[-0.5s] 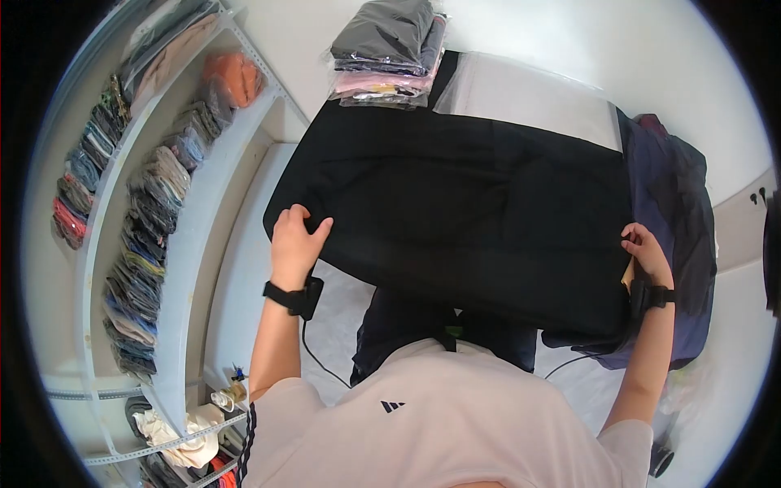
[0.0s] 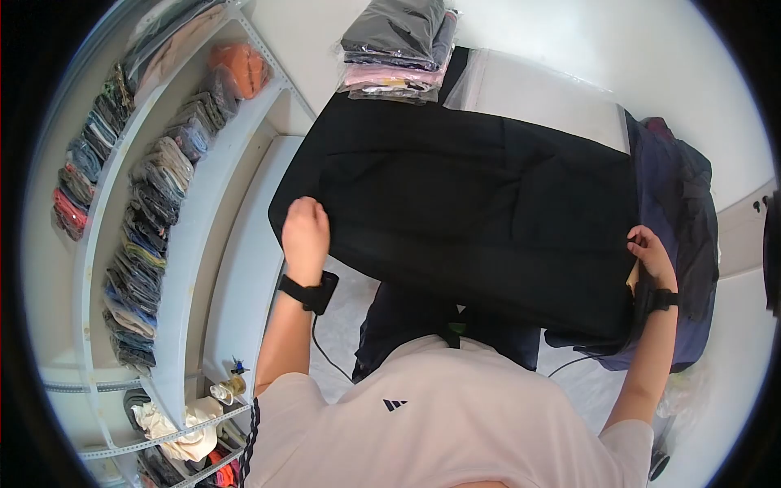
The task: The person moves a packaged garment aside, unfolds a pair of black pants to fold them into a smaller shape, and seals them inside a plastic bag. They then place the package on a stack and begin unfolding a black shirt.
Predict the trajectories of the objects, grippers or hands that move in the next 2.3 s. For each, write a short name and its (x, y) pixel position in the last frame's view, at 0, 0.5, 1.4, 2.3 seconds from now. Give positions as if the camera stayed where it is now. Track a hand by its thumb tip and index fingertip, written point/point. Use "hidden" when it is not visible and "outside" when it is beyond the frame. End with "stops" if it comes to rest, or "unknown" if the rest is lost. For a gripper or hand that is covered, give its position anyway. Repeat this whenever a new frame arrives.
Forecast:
left hand: (316, 202)/(311, 205) (279, 204)/(278, 206) (306, 138)/(304, 140) (321, 151)/(313, 158)

